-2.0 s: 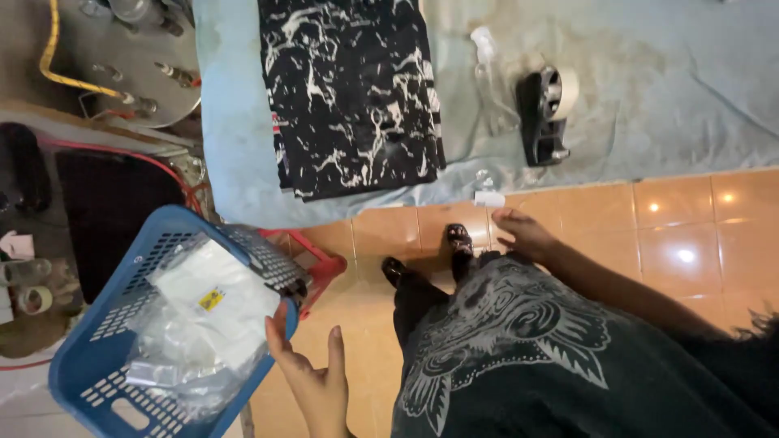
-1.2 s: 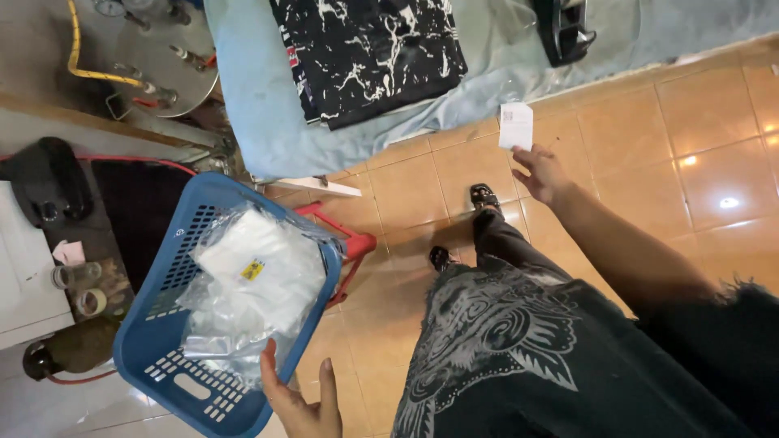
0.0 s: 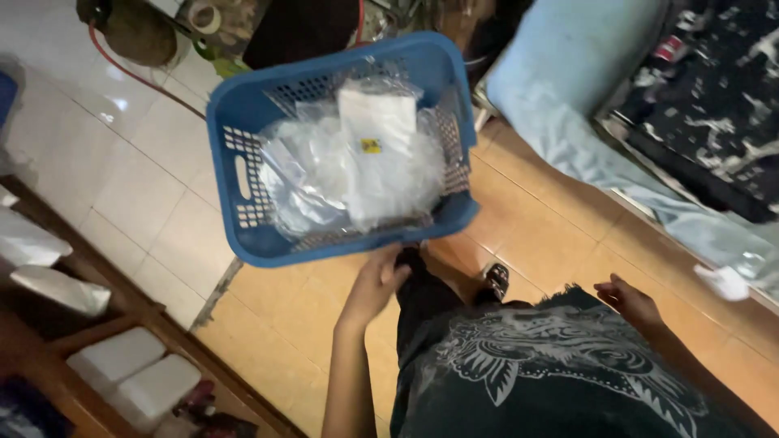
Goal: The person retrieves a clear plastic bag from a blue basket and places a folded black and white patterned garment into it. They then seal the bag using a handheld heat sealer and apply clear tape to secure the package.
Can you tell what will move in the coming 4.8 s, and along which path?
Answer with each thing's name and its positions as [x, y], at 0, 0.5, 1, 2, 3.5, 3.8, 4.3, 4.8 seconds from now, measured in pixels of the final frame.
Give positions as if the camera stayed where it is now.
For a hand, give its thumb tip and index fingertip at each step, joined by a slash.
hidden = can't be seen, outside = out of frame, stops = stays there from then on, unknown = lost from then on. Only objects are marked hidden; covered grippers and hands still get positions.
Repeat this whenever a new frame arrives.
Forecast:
clear plastic bag: hidden hidden hidden [355, 205] [347, 56] [485, 58] [645, 169] [687, 427]
left hand: [405, 266]/[396, 241] [383, 168]/[364, 165] [376, 173]/[346, 147] [351, 219]/[338, 217] outside outside outside outside
right hand: [610, 269]/[594, 283] [540, 281]/[535, 288] [579, 271]/[570, 271] [528, 179]/[536, 161] [425, 15]/[428, 32] [624, 133]/[605, 79] outside outside/[770, 423]

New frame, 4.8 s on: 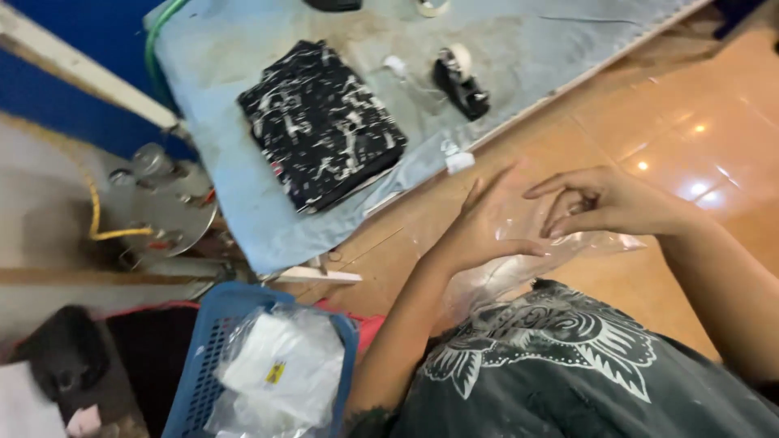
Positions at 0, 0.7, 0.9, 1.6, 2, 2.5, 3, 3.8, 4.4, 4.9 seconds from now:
clear plastic bag: [529, 249] [388, 159] [371, 196] [425, 140] [462, 151] [467, 192] [425, 240] [395, 235] [383, 255] [388, 242]
left hand: [537, 253]/[514, 170] [270, 156]/[299, 149] [224, 230]/[253, 215] [448, 171]/[451, 160] [406, 171]/[394, 158] [433, 169]/[432, 162] [372, 267]/[348, 247] [403, 294]/[391, 282] [318, 258]/[315, 262] [335, 244]/[328, 248]
right hand: [562, 230]/[532, 198] [513, 223]/[486, 190] [461, 193]/[444, 194] [449, 182]/[463, 168] [557, 108]/[555, 118] [503, 147]/[491, 127] [512, 203]/[471, 204] [509, 233]/[490, 233] [422, 191]/[417, 191] [431, 192]/[433, 191]

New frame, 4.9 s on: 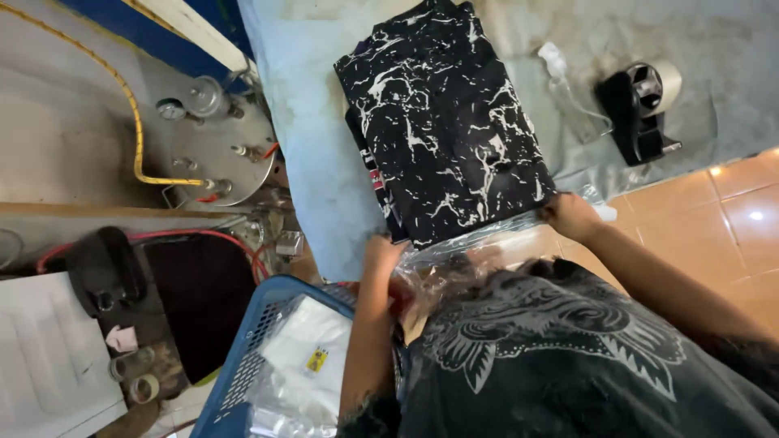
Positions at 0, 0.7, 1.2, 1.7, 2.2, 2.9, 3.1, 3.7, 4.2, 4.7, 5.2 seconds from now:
clear plastic bag: [469, 258] [484, 255] [488, 259] [490, 250] [488, 235] [461, 250] [456, 249] [433, 242] [469, 223] [488, 216] [505, 204]
left hand: [403, 241]/[392, 239] [396, 229]/[397, 224] [396, 236]/[392, 220] [413, 258]/[401, 250] [418, 250]/[412, 244] [407, 258]/[403, 254] [398, 249]/[395, 245] [396, 220]/[389, 217] [439, 211]/[442, 208] [448, 208]/[450, 206] [489, 186]/[488, 164]
right hand: [543, 214]/[544, 210] [550, 173]/[544, 161] [551, 164]/[547, 154] [570, 212]/[569, 193] [556, 197]/[547, 184] [448, 234]/[407, 236] [440, 236]/[405, 234] [451, 242]/[444, 221] [500, 217]/[505, 209] [541, 209]/[537, 197] [541, 172]/[534, 157]

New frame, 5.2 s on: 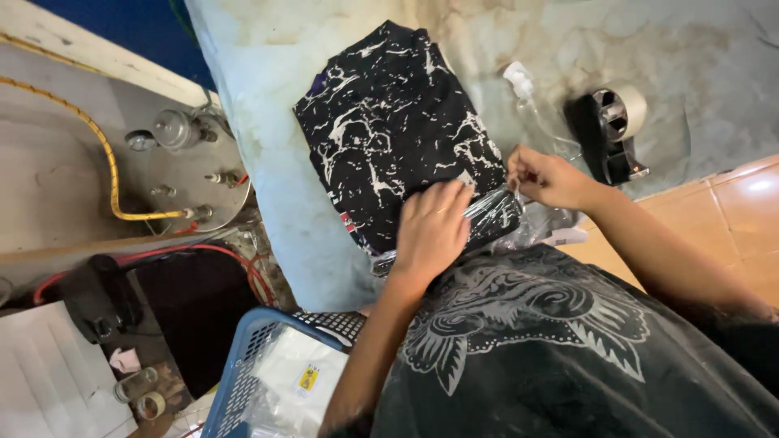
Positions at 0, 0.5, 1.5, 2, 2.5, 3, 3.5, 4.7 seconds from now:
clear plastic bag: [484, 229] [505, 219] [448, 230] [427, 231] [444, 239] [453, 242] [418, 251] [431, 237]
left hand: [465, 216]/[462, 193] [490, 196]/[486, 187] [368, 249]/[367, 248] [356, 251]/[358, 246] [366, 262]/[369, 255] [362, 253]/[369, 246] [344, 253]/[338, 244] [394, 222]/[391, 213]
right hand: [520, 189]/[513, 174] [497, 166]/[494, 163] [469, 182]/[474, 175] [448, 182]/[446, 178] [386, 244]/[356, 232] [394, 243]/[377, 232] [334, 236]/[318, 231] [455, 195]/[451, 188]

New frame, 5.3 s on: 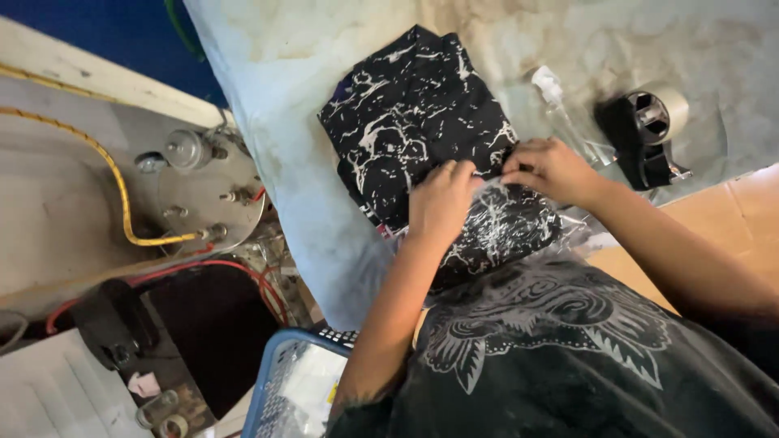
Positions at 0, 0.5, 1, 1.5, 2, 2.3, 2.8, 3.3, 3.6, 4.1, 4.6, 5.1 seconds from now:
clear plastic bag: [493, 231] [484, 247] [489, 258] [478, 253] [473, 247] [477, 244] [490, 235] [516, 237] [499, 255] [484, 245] [466, 232] [470, 246]
left hand: [478, 186]/[469, 178] [502, 192]/[500, 179] [504, 197]/[529, 148] [421, 222]/[420, 197] [377, 250]/[369, 245] [398, 260]/[392, 253] [394, 242]/[394, 237] [394, 234]/[397, 229] [382, 225]/[376, 217] [419, 240]/[414, 229] [388, 193]/[388, 193] [378, 246]/[375, 237]
right hand: [507, 182]/[509, 174] [514, 206]/[505, 200] [509, 182]/[509, 169] [510, 191]/[503, 181] [507, 165]/[504, 153] [472, 221]/[463, 211] [440, 199]/[420, 191] [397, 214]/[403, 211] [383, 234]/[379, 235] [504, 203]/[502, 195] [467, 155]/[474, 149] [525, 193]/[514, 188]

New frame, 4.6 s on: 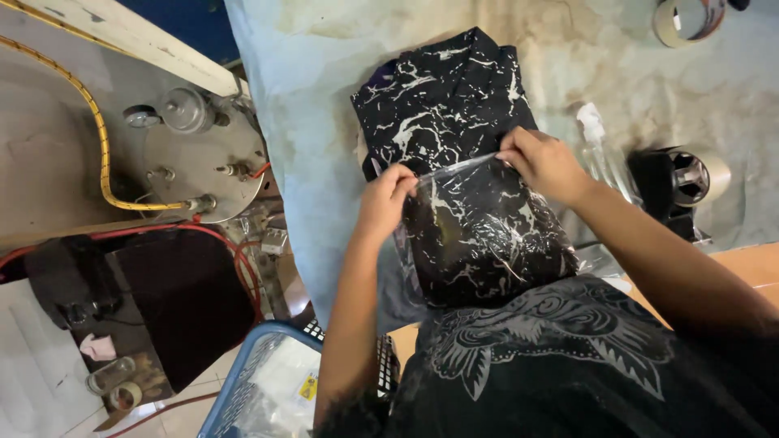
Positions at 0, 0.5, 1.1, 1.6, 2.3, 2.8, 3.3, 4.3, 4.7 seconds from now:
clear plastic bag: [484, 234] [481, 250] [489, 248] [465, 246] [460, 130] [450, 129] [423, 164] [435, 154] [425, 162]
folded black and white patterned clothes stack: [460, 170] [460, 170] [460, 170] [474, 180] [473, 192] [469, 185] [450, 204] [453, 194] [448, 202]
left hand: [413, 180]/[413, 181] [389, 234]/[388, 225] [341, 216]/[342, 220] [401, 147]/[375, 145] [617, 215]/[620, 187] [390, 159]/[387, 158] [363, 198]/[369, 195] [367, 167]/[364, 162] [369, 192]/[375, 188]
right hand: [502, 155]/[510, 150] [546, 205]/[535, 198] [539, 133]/[531, 124] [529, 125]/[537, 108] [533, 304]/[502, 303] [517, 117]/[535, 107] [513, 141]/[521, 121] [495, 110]/[508, 92] [459, 176]/[504, 113]

